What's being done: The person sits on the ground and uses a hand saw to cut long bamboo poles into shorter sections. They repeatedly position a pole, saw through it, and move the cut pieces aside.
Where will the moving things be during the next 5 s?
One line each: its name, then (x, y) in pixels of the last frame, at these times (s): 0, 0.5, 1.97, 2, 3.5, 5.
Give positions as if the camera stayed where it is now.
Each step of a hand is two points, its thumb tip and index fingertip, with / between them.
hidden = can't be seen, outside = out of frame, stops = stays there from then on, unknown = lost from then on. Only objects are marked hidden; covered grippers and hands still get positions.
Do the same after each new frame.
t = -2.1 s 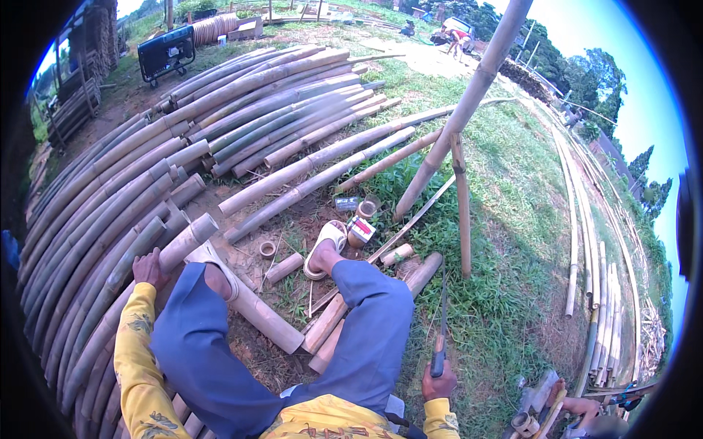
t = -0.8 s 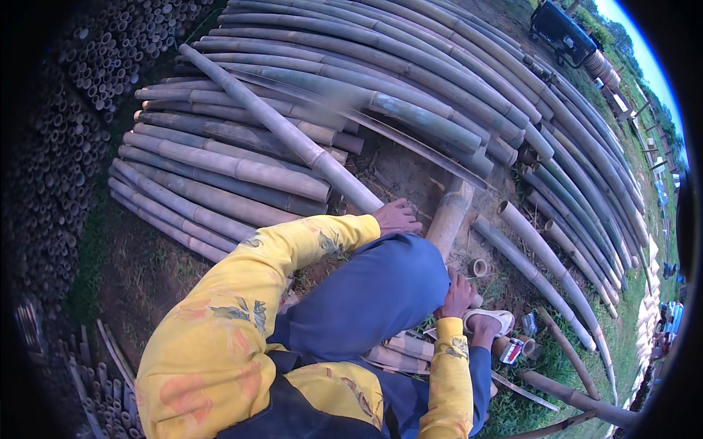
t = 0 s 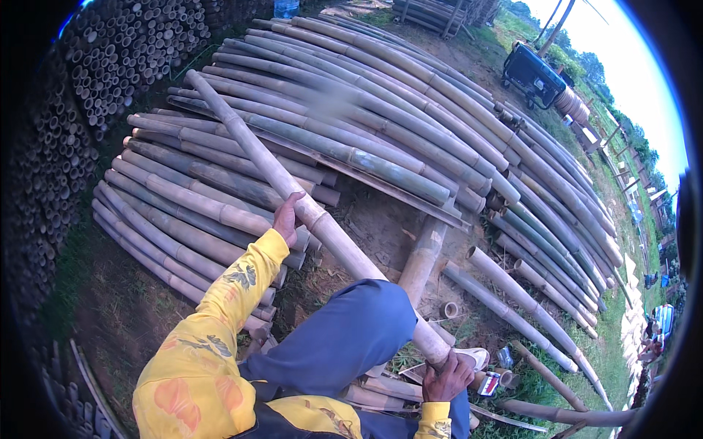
thick cut bamboo section: (311, 214) (436, 140) hidden hidden hidden hidden
thin split bamboo strip: (341, 168) (341, 168) (290, 207) (292, 209) (233, 259) (233, 259)
pale cut bamboo section: (514, 315) (514, 315) (514, 315) (514, 315) (511, 315) (318, 283)
left hand: (301, 191)/(303, 197) (401, 118)/(389, 105) (344, 255)/(344, 243) (346, 259)/(345, 245) (455, 292)/(465, 276) (204, 269)/(212, 244)
right hand: (430, 368)/(454, 351) (520, 253)/(552, 237) (467, 414)/(485, 407) (466, 414)/(484, 407) (451, 419)/(469, 414) (414, 295)/(401, 290)

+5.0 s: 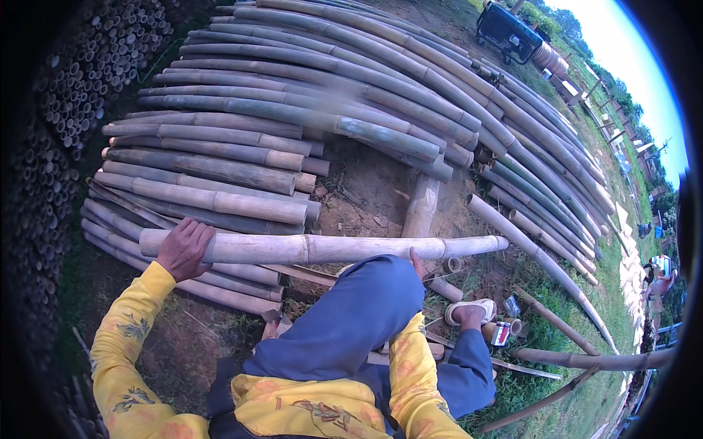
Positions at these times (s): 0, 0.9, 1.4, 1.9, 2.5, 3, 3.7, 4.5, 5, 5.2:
pale cut bamboo section: (324, 249) (239, 186) (147, 232) (182, 199) (193, 201) stops
long tapering bamboo pole: (551, 269) (551, 269) (551, 269) (551, 269) (551, 269) (551, 269) (551, 269) (560, 272) (485, 249) (449, 245)
left hand: (204, 262)/(208, 234) (232, 331)/(216, 316) (212, 271)/(209, 275) (240, 186)/(245, 205) (306, 295)/(313, 290) (350, 281)/(357, 220) (461, 211)/(461, 201) (473, 234)/(476, 220) (265, 146)/(281, 131) (221, 138)/(239, 121)
right hand: (416, 250)/(402, 247) (335, 175)/(330, 155) (398, 214)/(392, 189) (462, 280)/(464, 261) (411, 365)/(424, 347) (458, 378)/(495, 371) (468, 384)/(483, 377) (464, 384)/(480, 378) (469, 375)/(484, 368) (470, 376)/(484, 369)

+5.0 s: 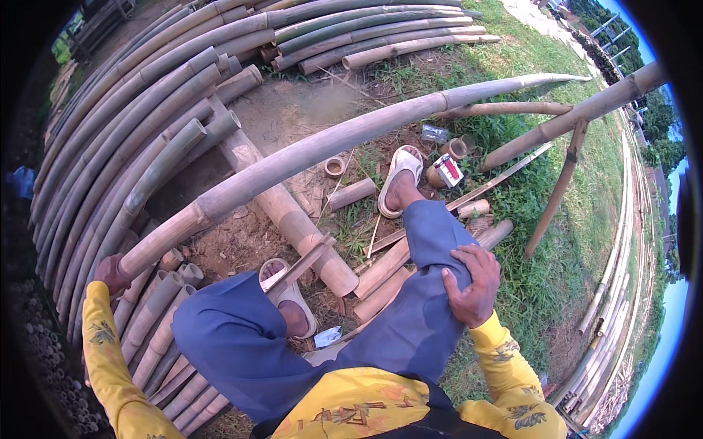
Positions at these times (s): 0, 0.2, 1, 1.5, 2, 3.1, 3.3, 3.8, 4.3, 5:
thin split bamboo strip: (297, 269) (297, 269) (297, 269) (297, 269) (297, 269) (214, 353) (192, 345) (157, 337) (151, 290) (144, 279)
long tapering bamboo pole: (341, 136) (320, 159) (371, 138) (292, 158) (220, 193) (243, 208) stops
left hand: (126, 284)/(122, 259) (113, 307)/(107, 282) (294, 159)/(281, 131) (340, 154)/(334, 141) (214, 211)/(204, 188) (188, 352)/(181, 367) (179, 350)/(186, 354) (141, 338)/(147, 337) (147, 282)/(155, 278) (128, 269)/(135, 267)
right hand: (448, 273)/(456, 253) (449, 274)/(457, 254) (464, 272)/(472, 255) (474, 271)/(479, 256) (475, 265)/(480, 249) (331, 257)/(308, 249) (321, 253)/(299, 245) (317, 248)/(294, 237) (327, 219)/(305, 203) (285, 211)/(262, 194)

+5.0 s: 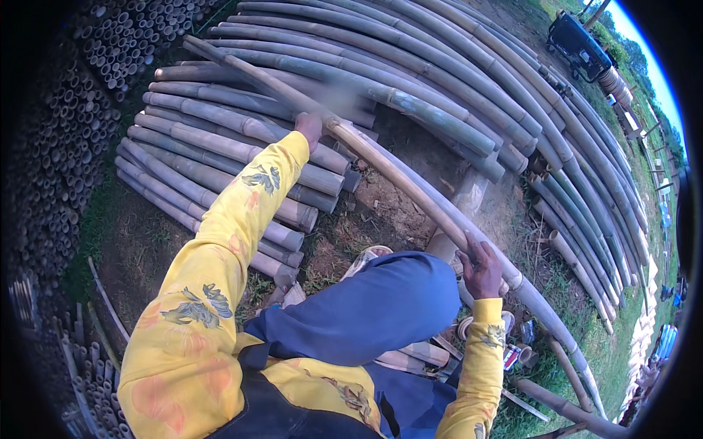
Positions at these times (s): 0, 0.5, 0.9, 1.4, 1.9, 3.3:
thin split bamboo strip: (346, 133) (401, 143) (378, 123) (422, 156) (481, 228) (465, 216)
long tapering bamboo pole: (461, 222) (461, 222) (461, 222) (461, 222) (501, 271) (535, 285)
left hand: (337, 108)/(339, 114) (422, 206)/(434, 174) (444, 209)/(436, 184) (421, 217)/(433, 188) (412, 199)/(430, 178) (401, 191)/(416, 166)
right hand: (467, 259)/(476, 236) (469, 233)/(474, 214) (475, 232)/(478, 211) (465, 236)/(470, 216) (522, 343)/(551, 327) (374, 397)/(379, 404)

